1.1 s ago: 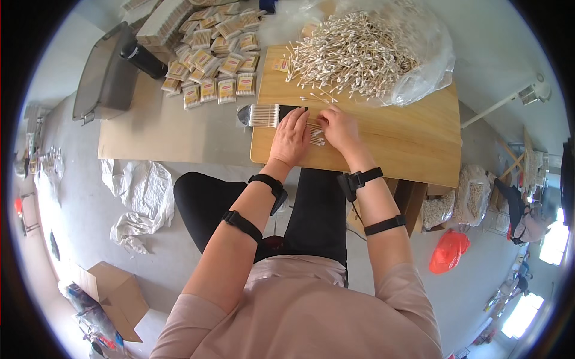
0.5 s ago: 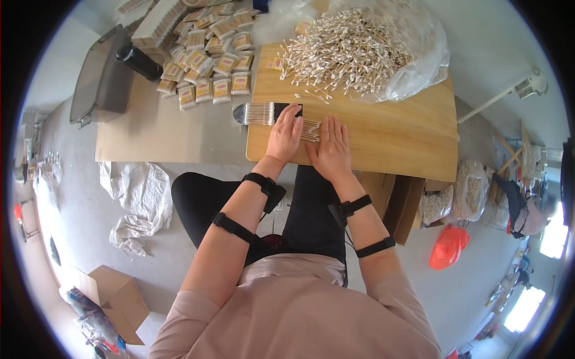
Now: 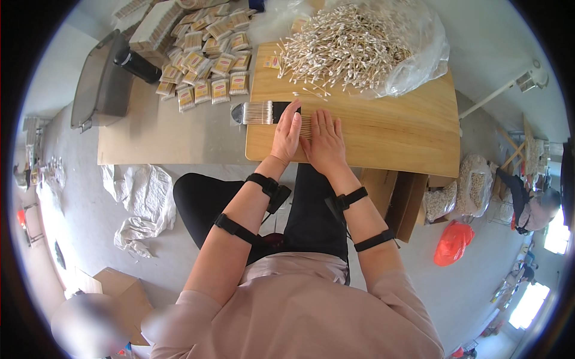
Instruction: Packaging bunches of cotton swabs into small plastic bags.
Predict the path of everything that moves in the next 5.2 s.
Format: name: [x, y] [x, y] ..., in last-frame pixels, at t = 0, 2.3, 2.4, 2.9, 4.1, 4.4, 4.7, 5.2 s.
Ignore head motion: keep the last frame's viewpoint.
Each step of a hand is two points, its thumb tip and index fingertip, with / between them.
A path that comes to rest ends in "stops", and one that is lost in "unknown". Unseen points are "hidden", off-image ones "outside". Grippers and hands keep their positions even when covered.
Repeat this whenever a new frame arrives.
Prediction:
left hand: [297, 113]/[298, 101] [307, 133]/[303, 111] [308, 133]/[303, 111] [308, 133]/[303, 111] [308, 133]/[303, 111] [307, 133]/[302, 111] [307, 131]/[304, 111] [312, 135]/[304, 112]
right hand: [303, 137]/[317, 114] [329, 136]/[320, 132] [328, 136]/[319, 132] [328, 135]/[320, 129] [324, 132]/[320, 120] [320, 132]/[320, 116] [311, 135]/[314, 112] [309, 135]/[311, 114]

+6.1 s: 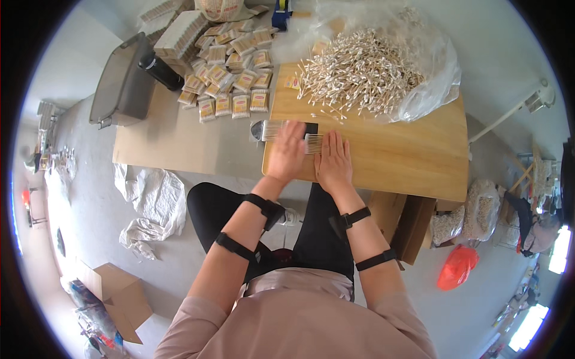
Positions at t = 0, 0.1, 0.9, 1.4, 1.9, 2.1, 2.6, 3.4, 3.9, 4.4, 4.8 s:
bunch of cotton swabs: [316, 144] [315, 143] [298, 132] [295, 132] [296, 128] [294, 127] [276, 127] [278, 133] [274, 131] stops
yellow paper label: [294, 82] [294, 82] [294, 82] [294, 82] [294, 82] [294, 82] [294, 82] [294, 82] [294, 82] [292, 83] [287, 91]
left hand: [307, 144]/[302, 123] [294, 137]/[288, 116] unknown
right hand: [317, 155]/[327, 134] [317, 154]/[328, 134] [298, 146]/[306, 124] [295, 145]/[302, 123] [304, 125]/[306, 111] [307, 124]/[304, 112] [292, 123]/[290, 113] [280, 151]/[295, 123] [286, 142]/[293, 122] [300, 144]/[300, 132] [305, 139]/[305, 129]

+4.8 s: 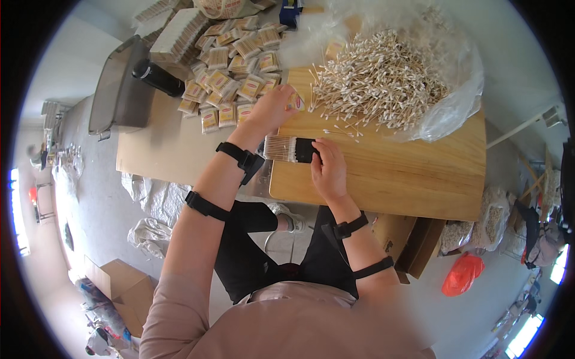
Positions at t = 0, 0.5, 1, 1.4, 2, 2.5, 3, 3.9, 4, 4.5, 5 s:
yellow paper label: [296, 102] [302, 117] [317, 182] [317, 203] [322, 215] [330, 205] [330, 185] [354, 159] [336, 149] [309, 163] [313, 169]
yellow paper label: hidden hidden hidden hidden [313, 212] [311, 199] [310, 186] [301, 92] [293, 92] stops
left hand: [295, 111]/[290, 95] [307, 127]/[301, 109] [321, 182]/[325, 165] [322, 199]/[326, 181] [320, 208]/[326, 189] [316, 202]/[322, 182] [311, 184]/[319, 175] [302, 93]/[294, 80] [315, 120]/[313, 112] [309, 162]/[308, 152] [311, 168]/[310, 157]
right hand: [317, 155]/[316, 145] [327, 148]/[331, 138] [329, 181]/[335, 164] [330, 205]/[336, 186] [328, 210]/[333, 208] [333, 198]/[339, 195] [336, 177]/[337, 174] [354, 156]/[356, 155] [343, 146]/[345, 142] [319, 154]/[322, 155] [325, 155]/[324, 160]

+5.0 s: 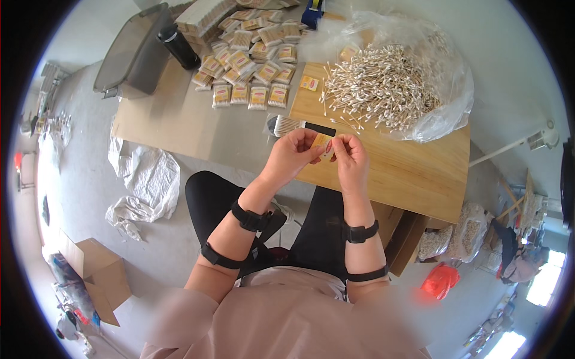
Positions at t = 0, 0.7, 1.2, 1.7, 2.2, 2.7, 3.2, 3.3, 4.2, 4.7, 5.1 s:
yellow paper label: [325, 146] [348, 149] [334, 143] [340, 136] [347, 140] stops
yellow paper label: [320, 142] [306, 104] stops
left hand: [321, 148]/[319, 139] [306, 105]/[297, 98] [279, 114]/[281, 108] [262, 113]/[257, 109] [274, 113]/[278, 127] [273, 111]/[278, 125] [280, 114]/[272, 127] [277, 112]/[274, 128] [279, 117]/[269, 105] [311, 145]/[306, 120] unknown
right hand: [335, 137]/[333, 142] [357, 146]/[354, 148] [340, 143]/[342, 142] [345, 137]/[349, 132] [352, 142]/[354, 138] stops

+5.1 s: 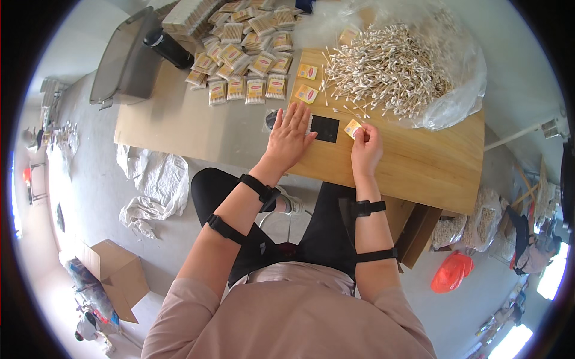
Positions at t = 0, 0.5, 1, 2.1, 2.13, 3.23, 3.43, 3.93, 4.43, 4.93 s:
yellow paper label: [353, 128] [317, 120] [306, 123] stops
right hand: [358, 130]/[361, 128] [322, 119]/[325, 116] [315, 123]/[318, 121] [312, 119]/[315, 113] [311, 119]/[315, 113] [328, 126]/[330, 123] [334, 132]/[334, 128] [332, 134]/[331, 131] [332, 135]/[330, 131] [326, 131]/[329, 130]

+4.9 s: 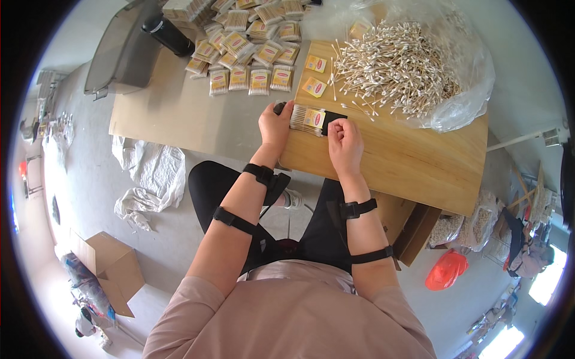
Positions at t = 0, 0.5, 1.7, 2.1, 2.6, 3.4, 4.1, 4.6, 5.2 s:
yellow paper label: [314, 118] [313, 118] [310, 118] [310, 117] [311, 118] [308, 116] [300, 115] [293, 116] [292, 117]
left hand: [293, 102]/[282, 109] [291, 103]/[288, 110] [292, 104]/[287, 112] [286, 105]/[279, 108] [305, 124]/[306, 101] [293, 122]/[304, 95] [283, 115]/[294, 91] [280, 115]/[290, 93] [278, 117]/[288, 94]
right hand: [332, 126]/[334, 125] [322, 118]/[326, 125] [312, 116]/[319, 123] [324, 126]/[331, 121] [307, 139]/[319, 111] [302, 140]/[321, 109] [304, 143]/[326, 117] [291, 144]/[314, 118] [298, 136]/[314, 106]

